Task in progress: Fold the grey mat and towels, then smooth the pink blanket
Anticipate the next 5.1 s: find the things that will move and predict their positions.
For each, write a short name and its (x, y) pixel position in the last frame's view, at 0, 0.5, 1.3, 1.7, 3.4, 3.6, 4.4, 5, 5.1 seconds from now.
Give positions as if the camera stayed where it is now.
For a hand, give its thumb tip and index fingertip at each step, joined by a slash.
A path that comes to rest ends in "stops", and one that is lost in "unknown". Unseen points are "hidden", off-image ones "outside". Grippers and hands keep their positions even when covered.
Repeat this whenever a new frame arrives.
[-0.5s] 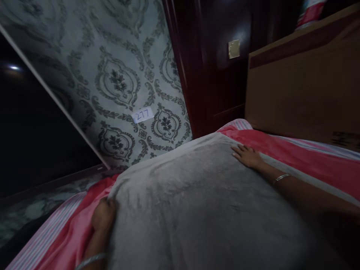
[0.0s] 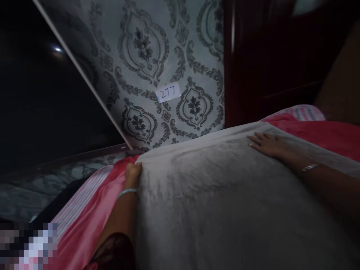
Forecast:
grey plush mat: (222, 199) (230, 202) (242, 218) (233, 229) (245, 223) (251, 227) (241, 211) (232, 214) (232, 212)
left hand: (139, 163)/(135, 166) (140, 166)/(135, 165) (122, 229)/(121, 215) (114, 233)/(116, 222) (111, 239)/(114, 233) (110, 240)/(113, 233) (120, 215)/(119, 213) (115, 211)/(115, 213) (116, 211)/(116, 212)

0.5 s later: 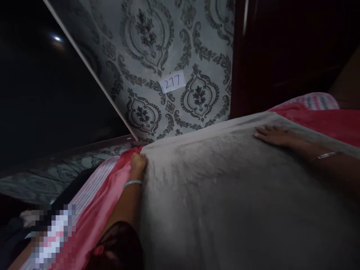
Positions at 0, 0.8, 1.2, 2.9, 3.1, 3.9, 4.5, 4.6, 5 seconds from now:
grey plush mat: (231, 187) (242, 201) (233, 210) (244, 205) (250, 208) (241, 195) (233, 197) stops
left hand: (145, 154)/(140, 153) (132, 208)/(131, 197) (125, 211)/(126, 203) (123, 216)/(125, 211) (122, 217)/(124, 211) (129, 196)/(128, 195) (125, 194)/(125, 195) stops

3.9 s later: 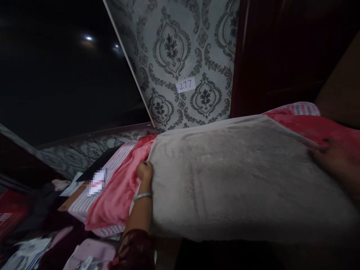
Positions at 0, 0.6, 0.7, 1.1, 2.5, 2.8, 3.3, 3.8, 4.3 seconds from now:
grey plush mat: (226, 169) (220, 171) (221, 171) (220, 171) (220, 164) stops
left hand: (147, 163)/(146, 164) (144, 161)/(143, 164) (145, 161)/(143, 163) (145, 160)/(144, 163) (168, 135)/(164, 135) (193, 137)/(193, 132) (164, 136)/(162, 138) (183, 152)/(182, 146) (151, 166)/(152, 161)
right hand: (306, 145)/(320, 140) (313, 139)/(315, 136) unknown

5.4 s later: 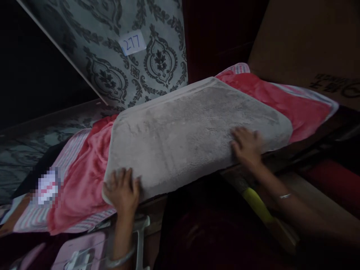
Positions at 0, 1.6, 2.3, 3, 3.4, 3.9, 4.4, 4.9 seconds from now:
left hand: (141, 176)/(136, 167) (128, 166)/(127, 154) (168, 144)/(165, 133) (132, 136)/(128, 133) (129, 128)/(126, 125) (124, 121)/(121, 120) (147, 125)/(145, 120) (146, 126)/(145, 120)
right hand: (229, 144)/(226, 133) (259, 111)/(259, 106) (188, 135)/(185, 126) (189, 137)/(186, 127) (190, 138)/(186, 127) (187, 136)/(184, 126) (185, 132)/(182, 123) (201, 103)/(201, 98)

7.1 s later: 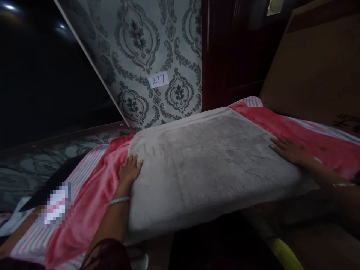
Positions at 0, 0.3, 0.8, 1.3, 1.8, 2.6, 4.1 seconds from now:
left hand: (143, 161)/(139, 156) (149, 171)/(145, 165) (183, 185)/(178, 172) (142, 200)/(134, 191) (174, 203)/(165, 186) (144, 215)/(137, 192) (176, 160)/(171, 152)

